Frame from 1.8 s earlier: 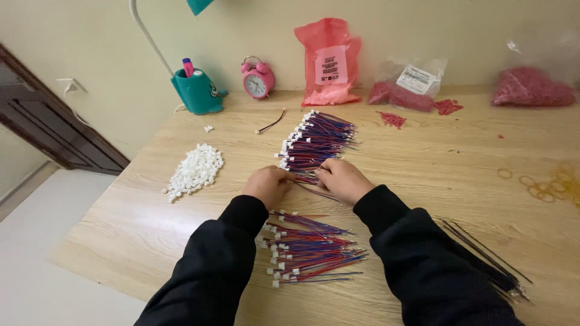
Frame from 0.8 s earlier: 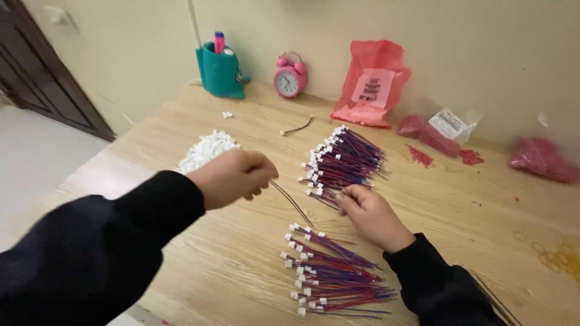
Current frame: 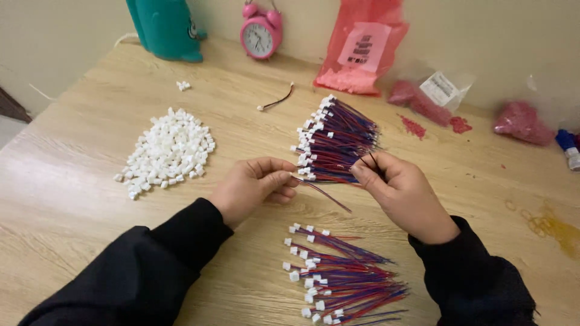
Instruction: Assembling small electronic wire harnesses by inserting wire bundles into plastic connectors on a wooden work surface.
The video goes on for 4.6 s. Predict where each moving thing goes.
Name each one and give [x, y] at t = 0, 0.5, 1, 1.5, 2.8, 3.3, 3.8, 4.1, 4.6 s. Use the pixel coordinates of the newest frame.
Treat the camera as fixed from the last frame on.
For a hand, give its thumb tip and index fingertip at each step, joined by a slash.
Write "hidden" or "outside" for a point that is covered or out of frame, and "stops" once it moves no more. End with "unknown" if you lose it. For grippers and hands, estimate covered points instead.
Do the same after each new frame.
red and blue wire harness with white connector: [321, 191] [324, 190] [327, 195] [327, 194] [333, 181] hidden hidden hidden hidden
few thin black wires: [370, 163] [345, 182] [346, 184] [347, 185] [370, 154] [360, 157] [351, 160] [365, 159] [367, 153]
left hand: [288, 176]/[294, 171] [307, 185]/[314, 180] [309, 188]/[314, 182] [310, 188]/[314, 181] [293, 186]/[296, 173] [294, 184]/[298, 180] [315, 181]/[316, 171] [315, 169]/[316, 163] [313, 161]/[315, 155]
right hand: [360, 168]/[358, 172] [337, 189]/[336, 192] [336, 190]/[335, 192] [336, 191]/[335, 193] [367, 159]/[365, 166] [332, 179]/[328, 180] [349, 167]/[343, 174] [360, 164]/[354, 175] [366, 160]/[358, 168]

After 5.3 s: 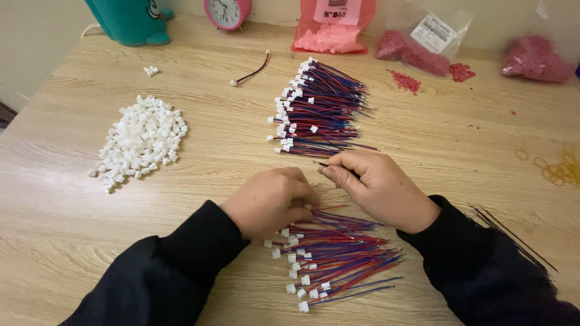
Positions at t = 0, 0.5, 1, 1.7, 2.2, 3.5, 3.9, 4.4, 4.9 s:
few thin black wires: [328, 166] [321, 175] [322, 178] [324, 169] [323, 170] [344, 163] stops
red and blue wire harness with white connector: hidden hidden hidden [337, 198] [320, 180] [321, 173] [322, 173] [322, 174] [309, 170]
left hand: [314, 216]/[316, 206] [299, 204]/[299, 198] [310, 208]/[308, 203] [308, 196]/[312, 188] [313, 171]/[314, 166] [306, 171]/[311, 164] [305, 171]/[310, 164] [312, 175]/[317, 166] [295, 178]/[302, 157]
right hand: [325, 164]/[320, 171] [320, 174]/[311, 175] [317, 177]/[309, 179] [327, 170]/[323, 173] [327, 172]/[321, 174] [334, 169]/[331, 175] [331, 171]/[331, 176] [328, 171]/[328, 176] [317, 181]/[309, 184]

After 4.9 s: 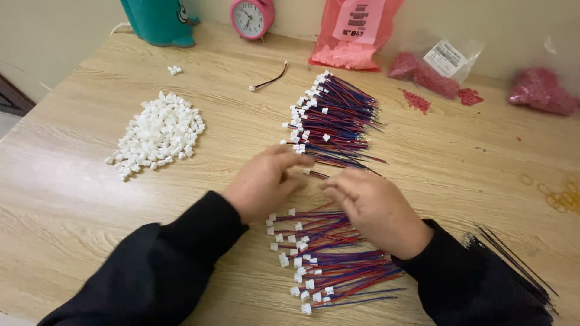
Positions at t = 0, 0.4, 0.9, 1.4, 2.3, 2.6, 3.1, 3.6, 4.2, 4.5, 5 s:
few thin black wires: [352, 174] [353, 174] [355, 175] [415, 120] [321, 177] [321, 178] [323, 178] [324, 176] hidden hidden hidden
red and blue wire harness with white connector: [321, 176] [333, 176] [334, 178] [387, 115] hidden hidden hidden hidden hidden hidden hidden
red and blue wire harness with white connector: hidden hidden [338, 220] [339, 233] [322, 181] [321, 179] [322, 181] [323, 181] [318, 182] [319, 178] [340, 173]
left hand: [305, 183]/[313, 164] [297, 222]/[292, 211] [312, 218]/[312, 214] [311, 222]/[314, 217] [309, 178]/[315, 168] [308, 176]/[314, 167] [311, 177]/[316, 169] [311, 176]/[315, 168] [310, 178]/[316, 171] [314, 175]/[319, 166] [317, 162]/[321, 147]
right hand: [328, 187]/[320, 190] [351, 193]/[349, 189] [349, 187]/[361, 187] [398, 127]/[402, 129] [329, 178]/[326, 180] [330, 180]/[326, 183] [332, 180]/[331, 183] [330, 177]/[331, 183] [322, 180]/[323, 184] [324, 177]/[322, 179] [468, 198]/[478, 182]

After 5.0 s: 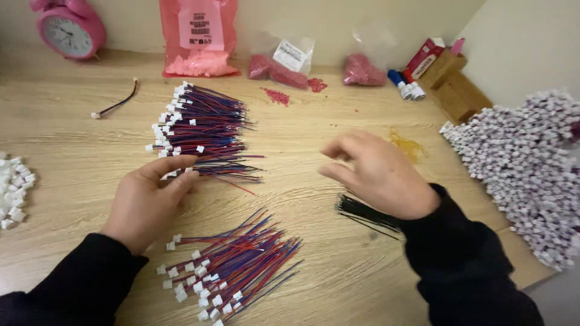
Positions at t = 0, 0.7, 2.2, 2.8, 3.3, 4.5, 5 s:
red and blue wire harness with white connector: [222, 179] [232, 184] [238, 188] [236, 187] [224, 179] [199, 189] [199, 189]
bundle of black wires: [370, 214] [362, 207] [393, 167] [353, 166] [312, 144] [219, 183] [224, 180]
left hand: [195, 176]/[195, 160] [211, 201]/[220, 186] [214, 208]/[226, 192] [217, 205]/[226, 191] [209, 186]/[214, 171] [184, 239]/[179, 221] [191, 235]/[186, 231]
right hand: [323, 168]/[326, 153] [358, 217]/[366, 210] [383, 164]/[376, 165] [351, 157]/[347, 154] [308, 144]/[298, 150] [207, 190]/[204, 190] [214, 192]/[206, 189]

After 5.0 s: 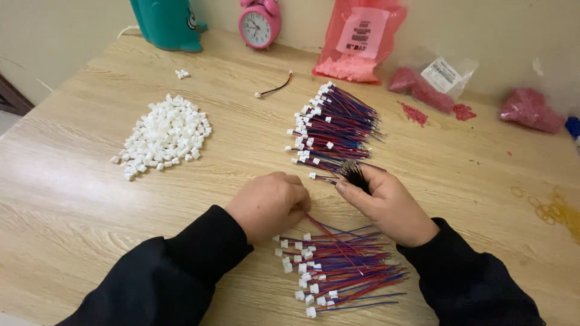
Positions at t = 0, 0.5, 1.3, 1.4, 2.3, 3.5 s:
left hand: [303, 216]/[300, 211] [324, 192]/[328, 187] [297, 210]/[296, 203] [298, 210]/[296, 204] [314, 193]/[317, 183] [321, 192]/[322, 178]
right hand: [340, 185]/[332, 181] [332, 186]/[326, 186] [336, 186]/[334, 185] [337, 186]/[334, 188] [347, 185]/[346, 187] [340, 189]/[342, 186]

